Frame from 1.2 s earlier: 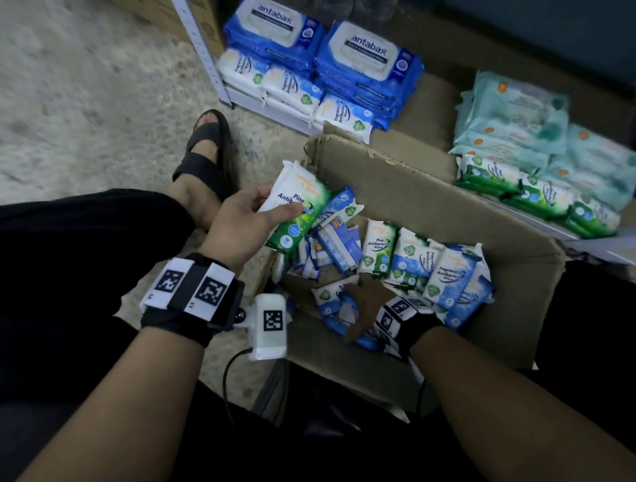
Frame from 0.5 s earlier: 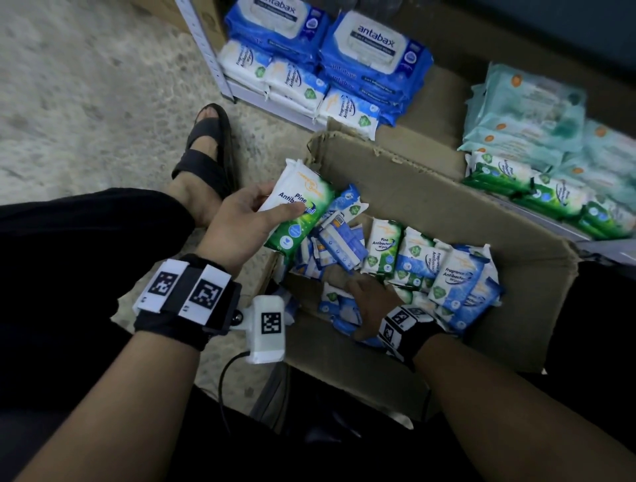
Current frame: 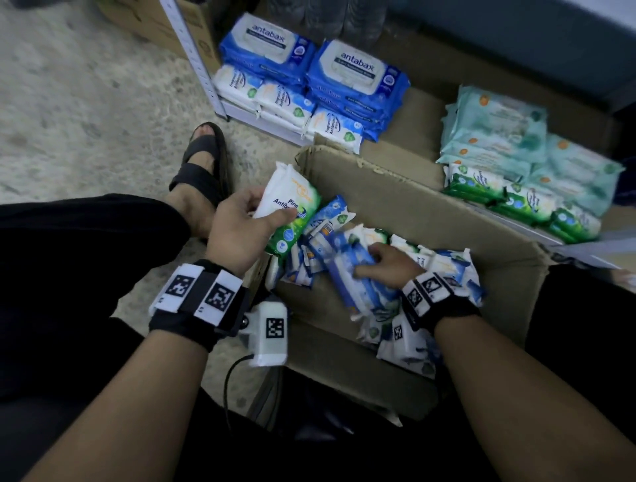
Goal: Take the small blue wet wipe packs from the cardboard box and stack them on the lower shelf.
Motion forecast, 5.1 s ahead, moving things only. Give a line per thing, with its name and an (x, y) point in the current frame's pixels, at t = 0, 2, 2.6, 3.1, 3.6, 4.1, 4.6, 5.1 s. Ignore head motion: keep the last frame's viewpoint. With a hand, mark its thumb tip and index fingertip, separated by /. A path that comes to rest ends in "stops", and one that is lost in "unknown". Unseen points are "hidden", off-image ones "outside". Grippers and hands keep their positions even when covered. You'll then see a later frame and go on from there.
small green wet wipe pack: (288, 207) (353, 308) (351, 313) stops
bunch of small blue wipe packs: (358, 280) (337, 238) (343, 234) (346, 241) (381, 304) (399, 341) stops
small blue wet wipe pack: hidden hidden hidden hidden (337, 257) (345, 256) (350, 262) (405, 269)
small blue wet wipe pack: hidden hidden hidden hidden hidden (415, 314) (424, 306) (435, 289)
left hand: (296, 208)/(281, 192) (347, 309)/(337, 300) (333, 253)/(326, 236) (336, 245)/(325, 243) (344, 313)/(342, 302) (338, 271)/(324, 251) (343, 272)/(326, 263) (403, 294)/(379, 264)
right hand: (351, 274)/(363, 259) (436, 278)/(434, 270) (359, 252)/(373, 229) (348, 257)/(363, 239) (394, 320)/(392, 284) (427, 318)/(424, 308) (440, 307)/(447, 304) (456, 286)/(456, 283)

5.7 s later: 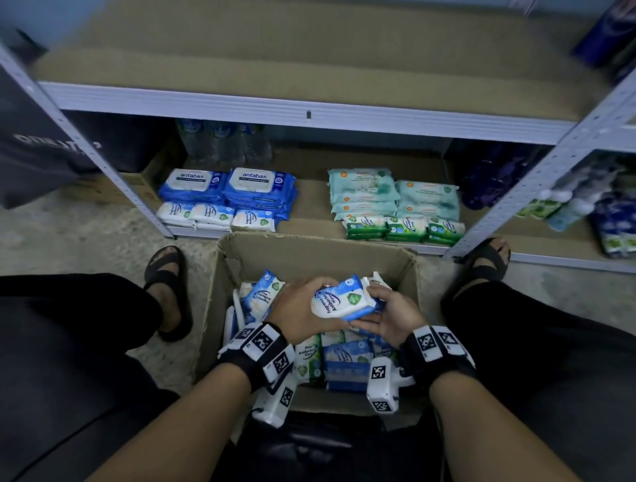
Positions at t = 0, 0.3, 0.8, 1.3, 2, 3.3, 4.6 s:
small blue wet wipe pack: (339, 299) (327, 292) (322, 298) (325, 307) (324, 326) (289, 304) hidden
small blue wet wipe pack: (366, 297) (361, 297) (363, 292) (355, 303) (337, 301) hidden hidden
small blue wet wipe pack: (263, 294) (263, 294) (263, 294) (263, 294) (263, 294) (263, 294) (288, 287)
left hand: (348, 324)/(336, 285) (335, 316)/(320, 283) (322, 304)/(306, 277) (325, 296)/(321, 282) (330, 309)/(329, 299) (291, 296)/(283, 300) (263, 306)/(259, 303)
right hand: (365, 291)/(361, 288) (367, 289)/(363, 287) (374, 285)/(369, 289) (358, 281)/(361, 293) (334, 301)/(335, 297) (321, 305)/(321, 304) (295, 275)/(300, 275)

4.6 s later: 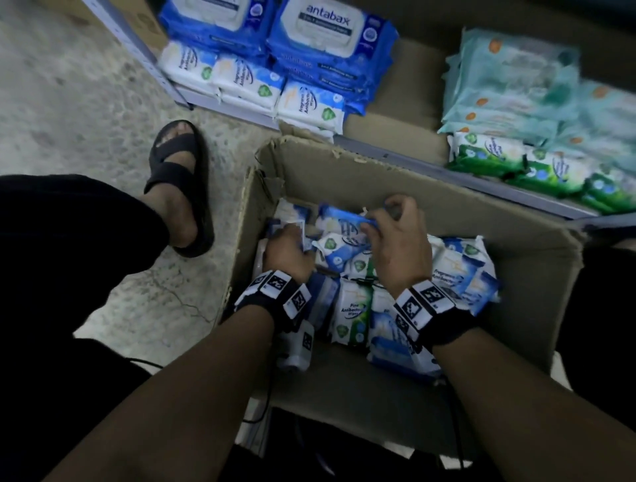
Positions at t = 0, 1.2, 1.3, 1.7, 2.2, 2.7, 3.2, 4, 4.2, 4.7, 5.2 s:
small blue wet wipe pack: (345, 225) (343, 259) (344, 258) (348, 255) (364, 259) (433, 314) (486, 303) (511, 305) (513, 304) (477, 313) (409, 295)
small blue wet wipe pack: (290, 217) (291, 218) (291, 218) (291, 218) (313, 310) (363, 343) (421, 314) (452, 279) (461, 285) (444, 297) (387, 288)
left hand: (307, 246)/(302, 239) (312, 256)/(283, 226) (314, 258)/(283, 224) (305, 255)/(305, 239) (300, 268)/(285, 270) (382, 330)/(378, 326) (411, 266)/(425, 286) (437, 288)/(434, 272) (439, 317)/(449, 293) (469, 312)/(445, 293) (428, 301)/(399, 278)
right hand: (365, 222)/(370, 220) (371, 258)/(356, 242) (373, 260)/(358, 243) (378, 261)/(364, 243) (393, 263)/(385, 253) (468, 326)/(461, 323) (507, 325)/(504, 313) (511, 327)/(524, 312) (508, 328)/(520, 311) (466, 336)/(484, 294) (427, 322)/(445, 271)

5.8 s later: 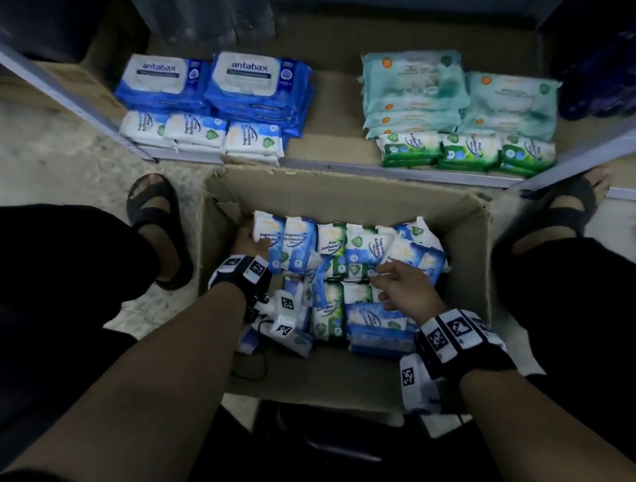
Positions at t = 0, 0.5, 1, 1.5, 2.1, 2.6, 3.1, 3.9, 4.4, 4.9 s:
small blue wet wipe pack: hidden hidden hidden hidden (271, 277) (282, 253) (312, 255) (310, 267) (311, 281) (307, 275)
small blue wet wipe pack: (318, 280) (318, 280) (321, 288) (309, 293) (321, 300) (341, 272) (341, 264) (330, 294) (324, 295) hidden
left hand: (267, 238)/(256, 234) (266, 235)/(258, 230) (269, 253)/(270, 246) (259, 283)/(253, 271) (270, 262)/(263, 252) (263, 251)/(265, 246) (274, 257)/(284, 243) (278, 260)/(265, 235) (288, 280)/(284, 253) (261, 277)/(257, 260)
right hand: (372, 276)/(375, 271) (362, 266)/(361, 260) (341, 271)/(340, 259) (318, 275)/(317, 251) (322, 278)/(327, 250) (350, 263)/(356, 254) (367, 248)/(362, 246) (348, 259)/(346, 263) (336, 266)/(334, 261) (324, 266)/(328, 259)

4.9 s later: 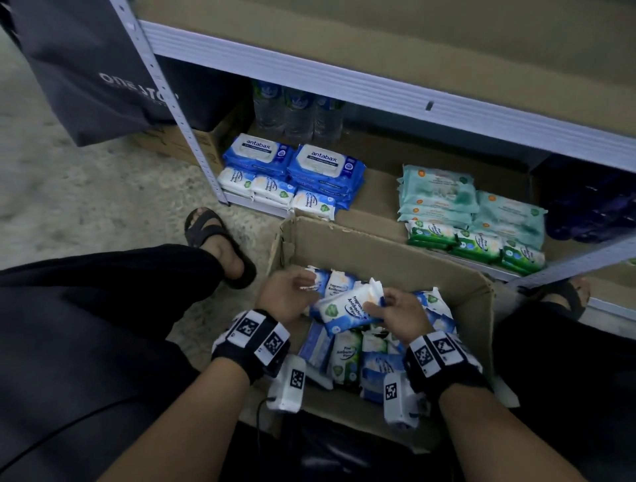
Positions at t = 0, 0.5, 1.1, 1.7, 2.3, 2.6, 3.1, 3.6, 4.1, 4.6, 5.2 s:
small blue wet wipe pack: (351, 306) (305, 286) (289, 295) (288, 284) stops
small blue wet wipe pack: (317, 344) (317, 344) (317, 344) (317, 344) (317, 344) (317, 344) (317, 344) (316, 347) (318, 351) (319, 346) (351, 321)
small blue wet wipe pack: (318, 377) (318, 377) (318, 377) (318, 377) (318, 377) (318, 377) (318, 377) (318, 377) (318, 377) (339, 371) (394, 328)
left hand: (316, 301)/(314, 288) (277, 256)/(275, 246) (279, 257)/(279, 239) (279, 259)/(278, 241) (327, 300)/(329, 280) (319, 346)/(319, 328) (318, 363)/(291, 352) (301, 352)/(294, 347) (320, 337)/(320, 338) (316, 344)/(320, 332) (355, 322)/(344, 325)
right hand: (363, 304)/(366, 300) (313, 280)/(316, 273) (292, 270)/(293, 266) (307, 288)/(297, 272) (392, 324)/(386, 324) (394, 352)/(388, 347) (405, 344)/(401, 348) (404, 345)/(400, 349) (405, 346)/(402, 351) (342, 349)/(344, 346) (416, 328)/(423, 312)

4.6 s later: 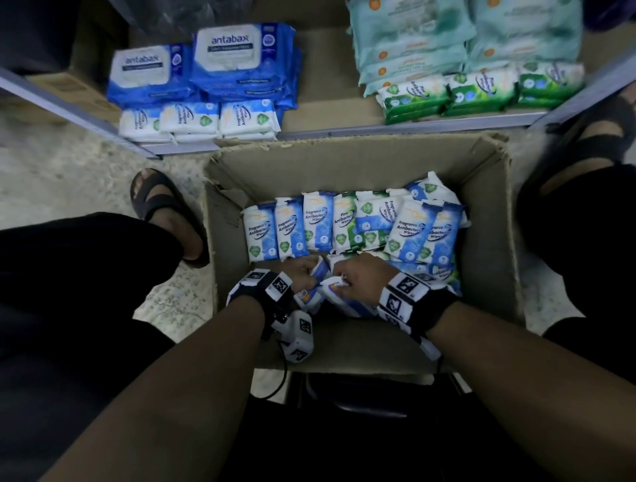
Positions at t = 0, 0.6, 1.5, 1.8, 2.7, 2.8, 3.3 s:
small blue wet wipe pack: (311, 286) (326, 256) (330, 230) (341, 232) (355, 240) (359, 246) (379, 252)
small blue wet wipe pack: (346, 297) (386, 245) (427, 209) (432, 206) (390, 213) (392, 222) (386, 223)
left hand: (309, 283)/(312, 267) (331, 259)/(326, 261) (354, 237)/(332, 219) (339, 237)/(334, 237) (369, 257)/(372, 230) (369, 226)/(380, 230) (365, 245)/(368, 231)
right hand: (333, 285)/(337, 278) (404, 245)/(409, 223) (451, 221)/(446, 220) (444, 231)/(451, 228) (421, 246)/(427, 225) (420, 250)/(422, 221) (418, 226)/(412, 234)

